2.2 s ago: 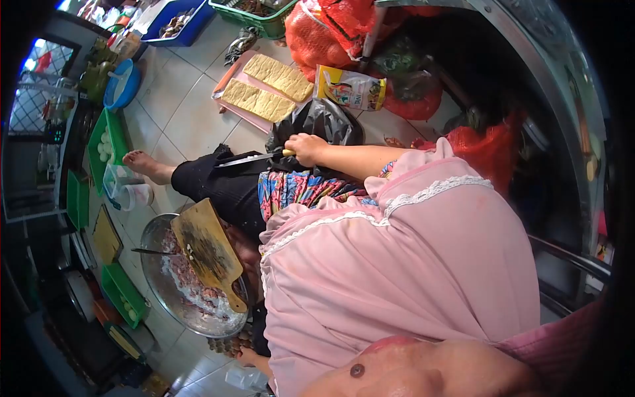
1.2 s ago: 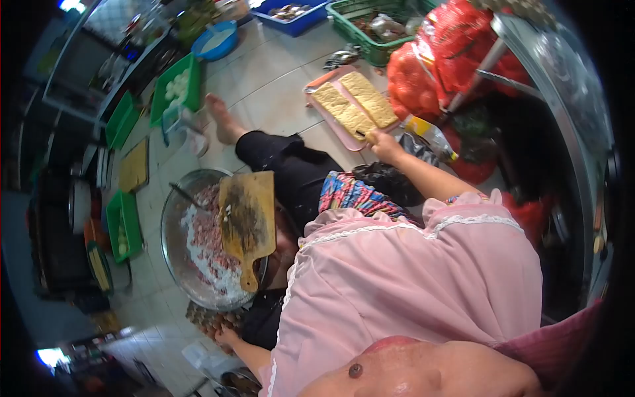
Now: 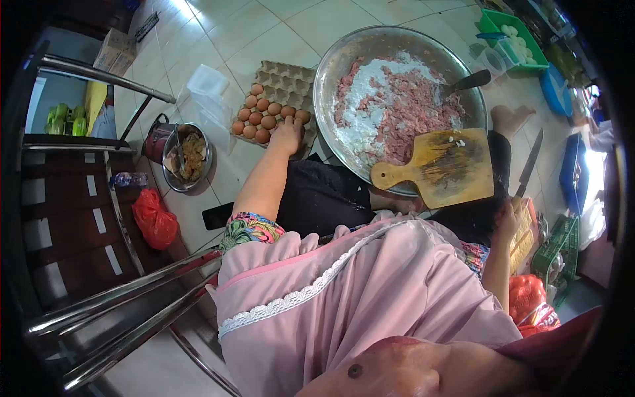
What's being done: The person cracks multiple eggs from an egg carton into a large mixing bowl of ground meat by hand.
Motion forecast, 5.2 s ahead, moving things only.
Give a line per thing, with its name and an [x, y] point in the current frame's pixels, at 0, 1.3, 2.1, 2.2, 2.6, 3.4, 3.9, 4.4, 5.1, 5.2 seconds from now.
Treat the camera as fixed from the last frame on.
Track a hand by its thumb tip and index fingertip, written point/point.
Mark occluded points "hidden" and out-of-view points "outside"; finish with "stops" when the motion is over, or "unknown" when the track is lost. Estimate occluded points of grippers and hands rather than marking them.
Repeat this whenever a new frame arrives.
large kitchen knife: [530, 166] [442, 133] [398, 110] [399, 105] [390, 87] [374, 84] [384, 77] [380, 76] [377, 83] [380, 78]
brown egg: [296, 127] [330, 89] [378, 106] [380, 103] [389, 110] [388, 118] [391, 112] [389, 114] [388, 114] [393, 117]
left hand: [298, 131]/[297, 124] [317, 89]/[322, 86] [375, 106]/[379, 98] [376, 107]/[378, 96] [388, 112]/[387, 99] [388, 118]/[386, 108] [387, 121]/[387, 101] stops
right hand: [509, 197]/[507, 199] [451, 182]/[457, 166] [426, 158]/[422, 136] [426, 156]/[423, 132] [414, 132]/[416, 118] [395, 122]/[401, 112] [407, 120]/[410, 105] [409, 122]/[411, 102] [402, 126]/[406, 111] [408, 123]/[411, 105]

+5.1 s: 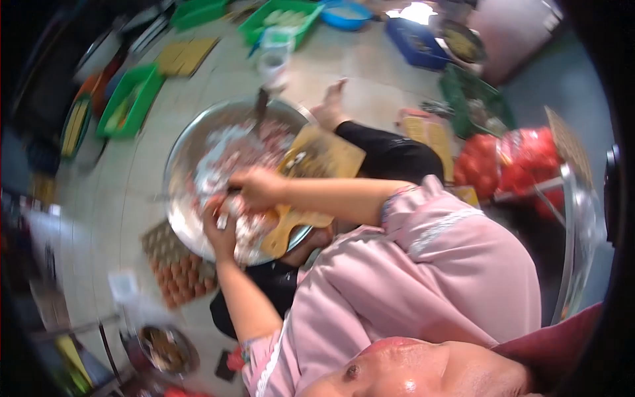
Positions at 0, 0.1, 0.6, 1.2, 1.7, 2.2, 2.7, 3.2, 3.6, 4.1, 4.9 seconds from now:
large kitchen knife: [200, 195] [196, 192] [203, 190] [205, 191] [205, 193] [205, 191] [206, 181] [219, 162] [247, 156] [251, 181] [262, 174]
brown egg: [228, 205] [232, 205] [234, 204] [235, 206] [237, 206] [235, 204] [237, 204] [177, 221] [171, 238] hidden hidden
brown egg: [193, 257] [193, 257] [193, 257] [193, 257] [193, 257] [193, 257] [193, 257] [193, 257] [193, 257] [185, 253] [170, 248]
left hand: [231, 209]/[220, 199] [231, 211]/[220, 198] [238, 212]/[226, 199] [239, 212]/[228, 200] [244, 212]/[229, 200] [249, 211]/[228, 199] [248, 210]/[230, 195] [181, 219]/[171, 219] [173, 238]/[164, 246] [184, 242]/[182, 248] [175, 241]/[170, 240]
right hand: [245, 202]/[238, 188] [244, 198]/[234, 183] [253, 202]/[240, 186] [252, 200]/[242, 190] [254, 207]/[243, 192] [249, 206]/[242, 189] [248, 200]/[242, 186] [251, 198]/[252, 184] [283, 195]/[282, 182] [296, 207]/[294, 188] [298, 197]/[292, 179]

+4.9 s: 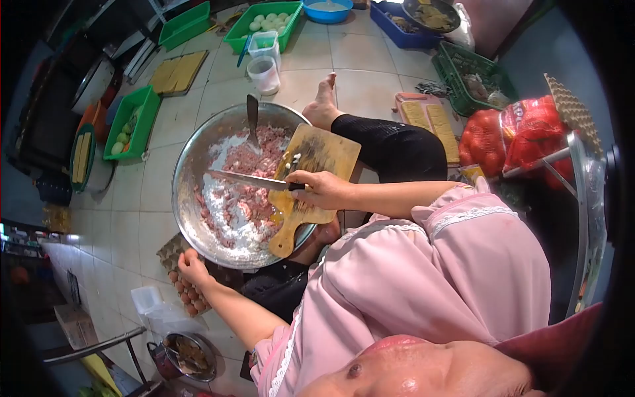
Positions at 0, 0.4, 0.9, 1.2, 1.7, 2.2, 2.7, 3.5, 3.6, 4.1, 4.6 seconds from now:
large kitchen knife: [258, 181] [251, 178] [245, 195] [255, 189] [255, 186] [229, 190] [202, 194] [200, 196] [200, 197] [200, 199] [197, 186]
brown egg: [186, 259] [209, 215] [209, 212] [210, 210] [224, 201] [230, 199] [235, 202] stops
left hand: [189, 252]/[185, 252] [187, 258]/[184, 255] [210, 208]/[209, 212] [212, 207]/[206, 205] [215, 206]/[220, 200] [228, 204]/[224, 196] [238, 206]/[230, 196] [235, 215]/[227, 200] [235, 216]/[228, 200] [233, 220]/[226, 201] [233, 217]/[221, 197]
right hand: [295, 198]/[287, 182] [293, 196]/[286, 183] [289, 206]/[280, 190] [297, 199]/[289, 184] [284, 194]/[276, 183] [263, 200]/[259, 187] [245, 203]/[238, 187] [245, 194]/[230, 184] [245, 194]/[231, 185] [247, 193]/[231, 186] [240, 195]/[231, 184]

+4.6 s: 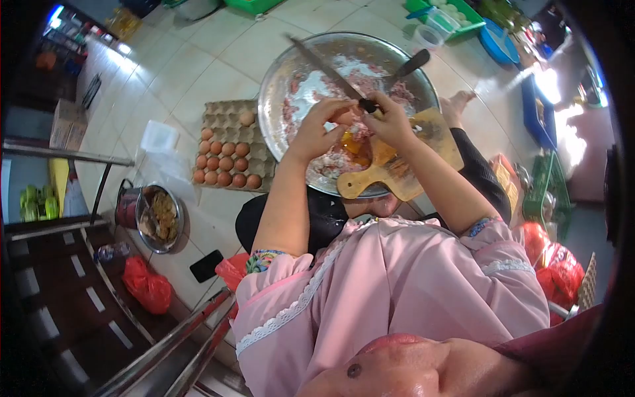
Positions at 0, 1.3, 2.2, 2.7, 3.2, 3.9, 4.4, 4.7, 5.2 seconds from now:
large kitchen knife: [331, 73] [398, 88] [350, 120] [339, 105] [322, 103] [327, 92] stops
brown egg: [345, 116] [245, 133] stops
brown egg: [242, 149] [234, 151] [334, 125] [339, 126] [345, 130] [347, 128] stops
left hand: [343, 128]/[350, 102] [237, 144]/[233, 142] [331, 123]/[329, 114] [341, 131]/[333, 114] [347, 134]/[342, 123] [349, 138]/[353, 116] [345, 139]/[349, 119] stops
right hand: [364, 116]/[364, 100] [410, 135]/[415, 132] [385, 155]/[381, 135] [371, 143]/[375, 124] [357, 139]/[361, 129] [365, 132]/[364, 116] [368, 134]/[365, 113] stops

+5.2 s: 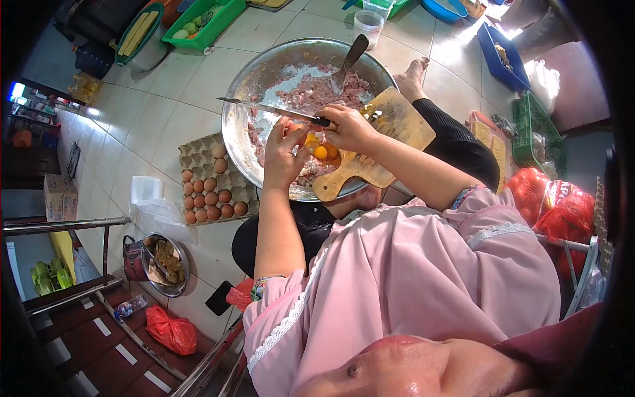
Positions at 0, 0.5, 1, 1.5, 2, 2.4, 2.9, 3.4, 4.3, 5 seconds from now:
large kitchen knife: [275, 110] [274, 111] [271, 102] [305, 93] [326, 90] [304, 110] [288, 121] [270, 102] [278, 94] [277, 95]
brown egg: [303, 132] [302, 132] [284, 138] [201, 173] [205, 167] stops
brown egg: [209, 184] [209, 184] [209, 184] [203, 186] [196, 188] [233, 141] [287, 132] [298, 130] [308, 131] [306, 132]
left hand: [305, 148]/[307, 128] [303, 147]/[307, 128] [297, 144]/[288, 129] [205, 177]/[193, 179] [202, 185]/[199, 187] [233, 140]/[229, 137] [290, 130]/[282, 123] [306, 139]/[295, 122] [306, 145]/[300, 125] [307, 145]/[304, 124]
right hand: [329, 134]/[319, 117] [328, 132]/[320, 118] [303, 136]/[307, 122] [331, 131]/[335, 122] [352, 128]/[354, 121] [343, 140]/[339, 122] [331, 147]/[321, 128] [311, 134]/[311, 118] [322, 134]/[317, 115] [325, 130]/[316, 110]

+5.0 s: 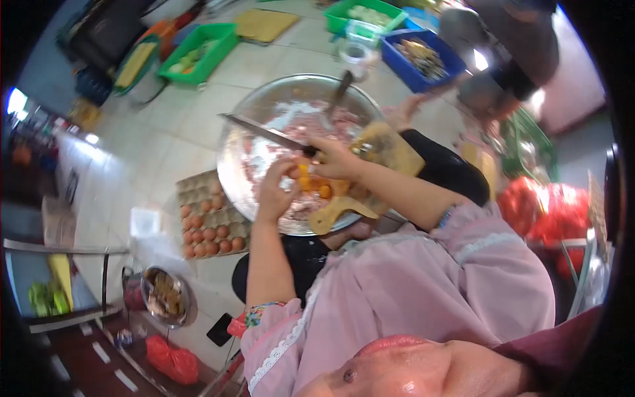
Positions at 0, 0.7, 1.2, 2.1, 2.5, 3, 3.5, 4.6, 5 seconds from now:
large kitchen knife: [270, 134] [271, 130] [271, 136] [257, 135] [284, 132] [319, 133] [324, 138] [286, 165] [268, 151]
brown egg: [299, 170] [287, 175] [301, 171] [229, 185] [200, 208] stops
brown egg: [222, 231] [222, 231] [222, 231] [222, 231] [222, 231] [217, 231] [213, 206] [286, 174] [295, 172]
left hand: [300, 182]/[296, 162] [300, 183]/[293, 167] [300, 183]/[295, 168] [237, 182]/[235, 172] [200, 206]/[193, 208] [225, 225]/[224, 228] [209, 202]/[204, 200] [291, 172]/[283, 163] [301, 179]/[291, 165]
right hand: [316, 166]/[307, 148] [311, 168]/[304, 150] [316, 171]/[311, 155] [283, 175]/[288, 164] [312, 173]/[316, 163] [347, 175]/[350, 160] [352, 175]/[358, 167] [318, 182]/[313, 168] [307, 179]/[307, 162]

